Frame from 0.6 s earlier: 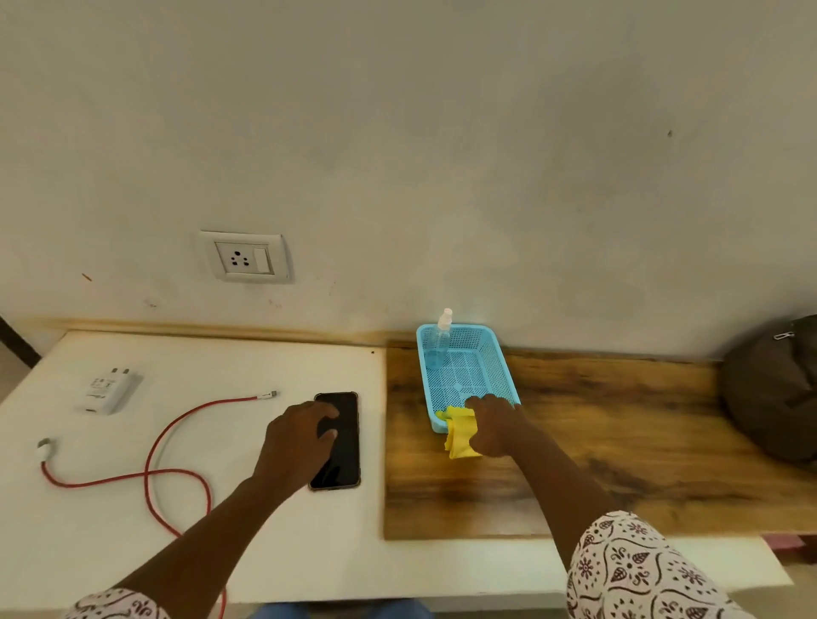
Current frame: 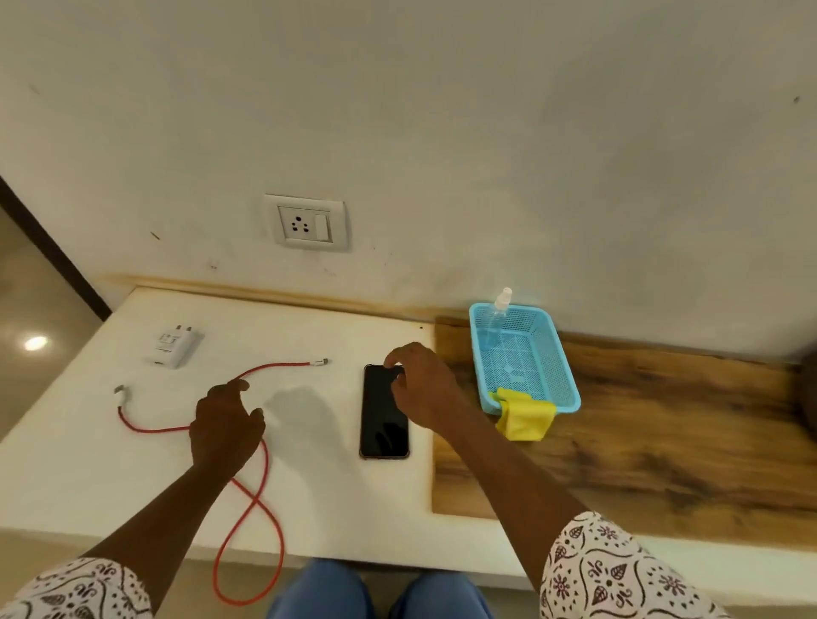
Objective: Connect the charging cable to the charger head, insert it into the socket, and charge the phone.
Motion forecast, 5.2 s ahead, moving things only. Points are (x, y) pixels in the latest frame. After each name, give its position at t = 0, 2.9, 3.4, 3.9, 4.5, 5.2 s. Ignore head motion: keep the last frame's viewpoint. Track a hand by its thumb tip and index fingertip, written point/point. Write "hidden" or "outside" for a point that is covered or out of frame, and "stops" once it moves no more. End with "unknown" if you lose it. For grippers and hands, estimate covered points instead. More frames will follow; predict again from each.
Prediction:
red charging cable: (255, 499) hidden hidden hidden outside outside
white charger head: (174, 346) hidden hidden hidden (391, 397) (397, 407)

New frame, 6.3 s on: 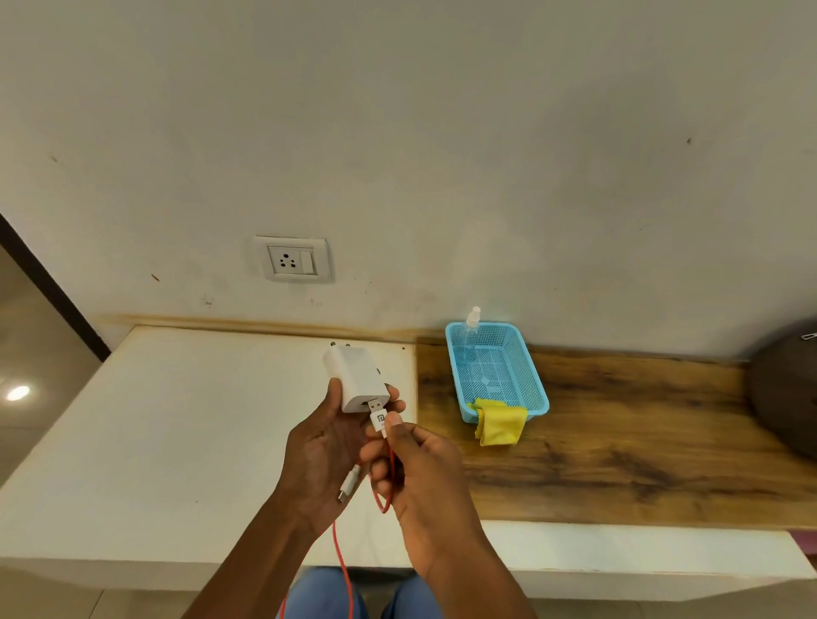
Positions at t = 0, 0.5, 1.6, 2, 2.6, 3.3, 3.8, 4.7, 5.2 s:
red charging cable: (342, 562) (339, 566) (408, 518) (414, 515) (394, 470) (289, 453) (289, 481) (334, 457) (351, 433)
white charger head: (359, 379) (360, 375) (414, 315) (356, 321) (280, 273) (154, 267) (224, 363) (289, 324) (283, 283)
left hand: (337, 381)/(398, 391) (338, 380)/(399, 392) (349, 333)/(340, 343) (373, 310)/(367, 321) (295, 254)/(285, 283) (154, 280)/(127, 246) (227, 358)/(199, 376) (285, 323)/(286, 327) (280, 283)/(276, 293)
right hand: (386, 413)/(365, 436) (378, 402)/(354, 415) (431, 306)/(405, 322) (385, 314)/(364, 318) (407, 369)/(385, 377) (593, 388)/(587, 393) (461, 470)/(458, 476) (402, 444)/(397, 442) (397, 437)/(390, 433)

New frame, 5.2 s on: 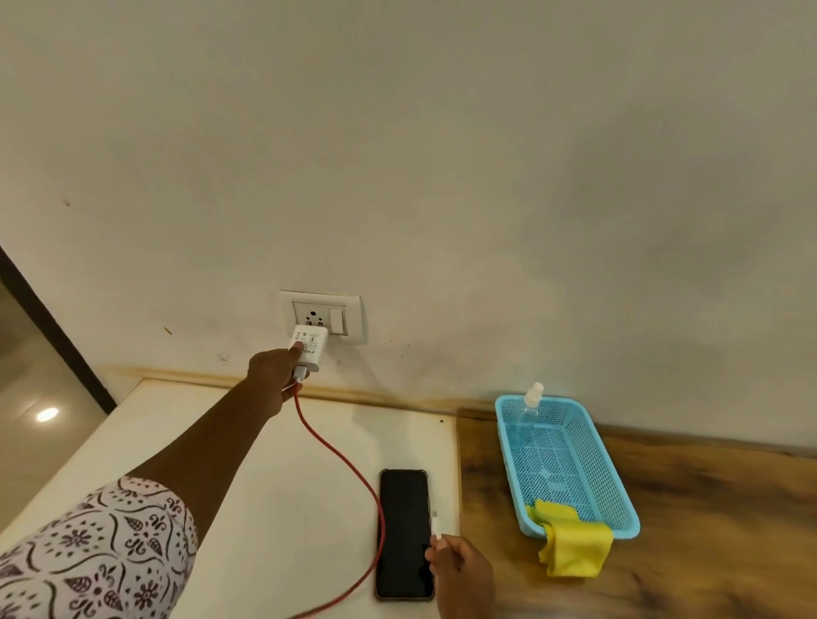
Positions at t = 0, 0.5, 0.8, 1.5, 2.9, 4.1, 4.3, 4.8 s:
red charging cable: (379, 549) (341, 550) (335, 552) outside outside (293, 594) stops
left hand: (303, 346)/(298, 355) (304, 331)/(293, 339) (307, 328)/(293, 340) (381, 579)/(365, 544) (384, 576)/(364, 548) (370, 393)/(330, 334) (370, 390)/(335, 333) (376, 386)/(337, 342)
right hand: (436, 551)/(427, 547) (437, 535)/(430, 548) (442, 541)/(433, 546) outside outside/(416, 618) (392, 592)/(425, 588) stops

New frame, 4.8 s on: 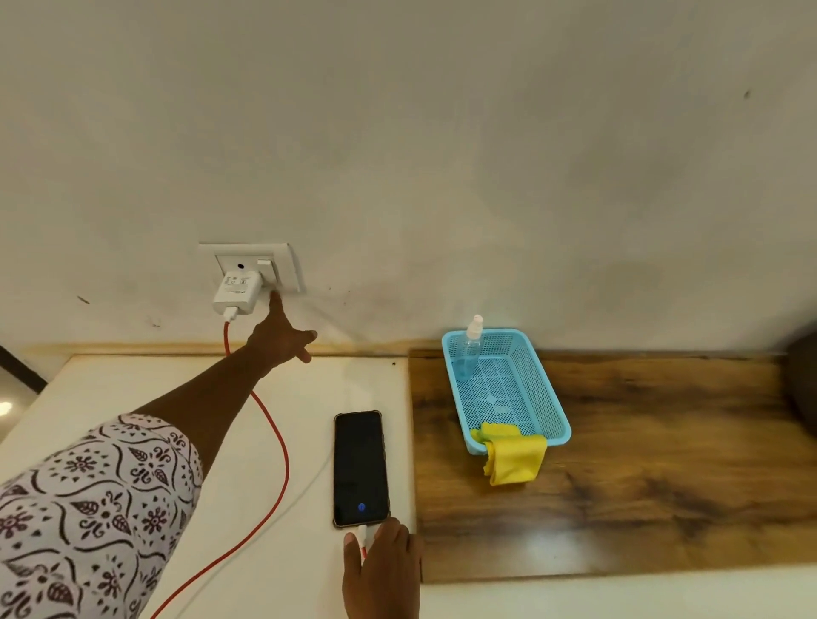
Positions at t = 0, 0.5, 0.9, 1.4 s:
left hand: (316, 335)/(272, 295) (363, 534)/(336, 479) (356, 571)/(326, 520) (361, 566)/(326, 526)
right hand: (345, 519)/(379, 516) (356, 540)/(403, 489) (387, 548)/(419, 497) (374, 571)/(422, 506)

